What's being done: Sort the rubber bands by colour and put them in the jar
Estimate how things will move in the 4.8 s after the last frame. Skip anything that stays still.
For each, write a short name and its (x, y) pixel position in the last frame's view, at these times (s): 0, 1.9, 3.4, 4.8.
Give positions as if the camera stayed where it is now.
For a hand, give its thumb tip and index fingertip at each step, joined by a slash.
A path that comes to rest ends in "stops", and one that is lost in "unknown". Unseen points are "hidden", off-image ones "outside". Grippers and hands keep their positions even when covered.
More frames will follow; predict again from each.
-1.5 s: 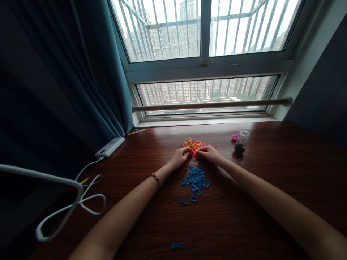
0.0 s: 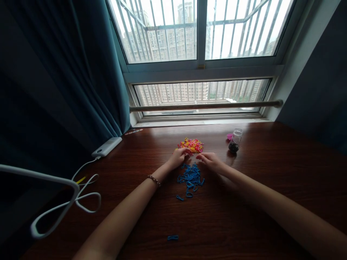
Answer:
left hand: (186, 153)/(192, 152) (186, 201)/(182, 194) (184, 182)/(185, 170) (189, 175)/(192, 176)
right hand: (198, 156)/(196, 160) (202, 218)/(190, 210) (200, 183)/(200, 173) (203, 174)/(204, 175)

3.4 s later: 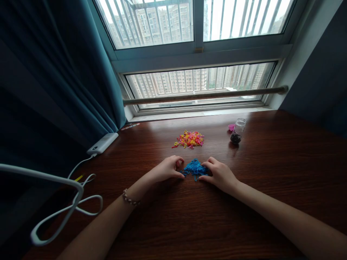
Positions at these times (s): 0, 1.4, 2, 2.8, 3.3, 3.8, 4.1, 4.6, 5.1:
clear plastic jar: (237, 131) (237, 131) (239, 131) (215, 145) (224, 152) (219, 164) stops
pile of blue rubber bands: (195, 169) (197, 167) (196, 167) (196, 167) (202, 168) stops
left hand: (185, 177)/(185, 164) (190, 170)/(193, 170) (191, 180)/(193, 157) (188, 182)/(188, 166) (195, 172)/(195, 168) (197, 162)/(198, 160) (203, 165)/(203, 163) (200, 162)/(201, 156) (199, 160)/(200, 156)
right hand: (201, 177)/(202, 167) (205, 167)/(205, 168) (235, 136)/(244, 132) (217, 156)/(217, 142) (228, 162)/(223, 149) (227, 172)/(215, 159) (226, 176)/(214, 163) stops

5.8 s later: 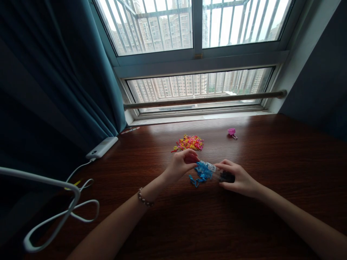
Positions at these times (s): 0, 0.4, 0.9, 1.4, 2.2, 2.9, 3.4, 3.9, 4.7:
clear plastic jar: (216, 171) (217, 171) (209, 171) (180, 150) (184, 162) (187, 166) (188, 167) (188, 164) (174, 155)
pile of blue rubber bands: (202, 173) (202, 175) (202, 175) (202, 175) (199, 167) (199, 166) (197, 166) (189, 164) (173, 160)
left hand: (200, 166)/(198, 158) (199, 162)/(196, 159) (211, 176)/(213, 166) (184, 153)/(182, 146) (185, 167)/(184, 156) (187, 171)/(188, 159) (188, 173)/(189, 160) (187, 169)/(186, 157) (177, 159)/(175, 152)
right hand: (223, 183)/(213, 170) (223, 184)/(213, 170) (218, 188)/(212, 169) (209, 178)/(211, 174) (201, 168)/(200, 166) (200, 166)/(202, 160) (202, 166)/(203, 165) (203, 161)/(202, 159) (194, 185)/(191, 182)

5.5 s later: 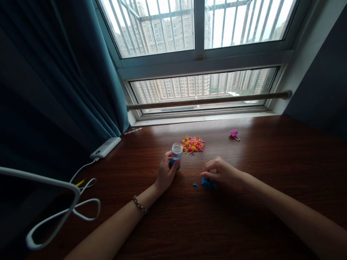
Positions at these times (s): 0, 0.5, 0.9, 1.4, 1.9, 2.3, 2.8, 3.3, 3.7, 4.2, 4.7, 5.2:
clear plastic jar: (175, 156) (179, 158) (181, 158) (184, 160) (188, 163) (190, 167) (190, 166) (181, 160) (178, 159) (182, 161) (189, 165) (192, 169)
pile of blue rubber bands: (174, 162) (176, 161) (177, 162) (179, 163) (182, 165) (184, 167) (185, 168) (179, 164) (177, 163) (179, 165) (184, 167) (188, 170)
left hand: (178, 161)/(176, 153) (181, 163)/(179, 155) (183, 164)/(180, 155) (185, 166)/(183, 156) (187, 169)/(186, 157) (189, 174)/(190, 161) (189, 174)/(188, 161) (183, 167)/(180, 157) (180, 165)/(176, 155) (183, 167)/(180, 157) (188, 172)/(186, 160) (191, 176)/(191, 164)
right hand: (203, 176)/(206, 180) (198, 192)/(197, 189) (210, 180)/(207, 180) (217, 189)/(207, 183) (210, 178)/(207, 177) (202, 168)/(203, 164) (204, 162)/(201, 161) (206, 162)/(203, 162) (206, 188)/(204, 182) (220, 187)/(215, 187) (215, 179)/(213, 179) (204, 168)/(207, 165)

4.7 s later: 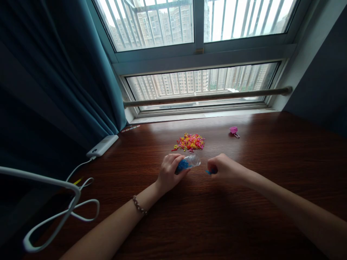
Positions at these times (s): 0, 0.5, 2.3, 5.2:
clear plastic jar: (188, 162) (191, 166) (236, 136) (237, 136)
pile of blue rubber bands: (183, 165) (187, 168) (235, 139) (236, 139)
left hand: (187, 169)/(185, 158) (190, 174)/(190, 161) (190, 171)/(189, 172) (177, 154)/(178, 155)
right hand: (215, 176)/(212, 176) (204, 166)/(206, 163) (230, 139)/(238, 136) (167, 227)/(170, 225)

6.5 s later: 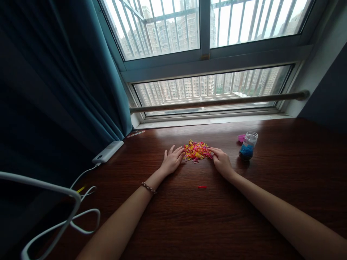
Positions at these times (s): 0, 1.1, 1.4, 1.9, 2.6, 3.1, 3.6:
pinkish-red rubber band: hidden hidden (207, 156) (204, 164) (200, 199) stops
left hand: (183, 154)/(186, 149) (178, 153)/(178, 154) (177, 150)/(177, 152) (184, 153)/(183, 152) (187, 160)/(193, 159) (185, 159)/(191, 158) (184, 156)/(184, 155)
right hand: (214, 154)/(207, 149) (210, 152)/(209, 154) (208, 153)/(206, 157) (203, 158)/(201, 158) (196, 171)/(194, 171) (199, 164)/(196, 163) (206, 158)/(206, 158)

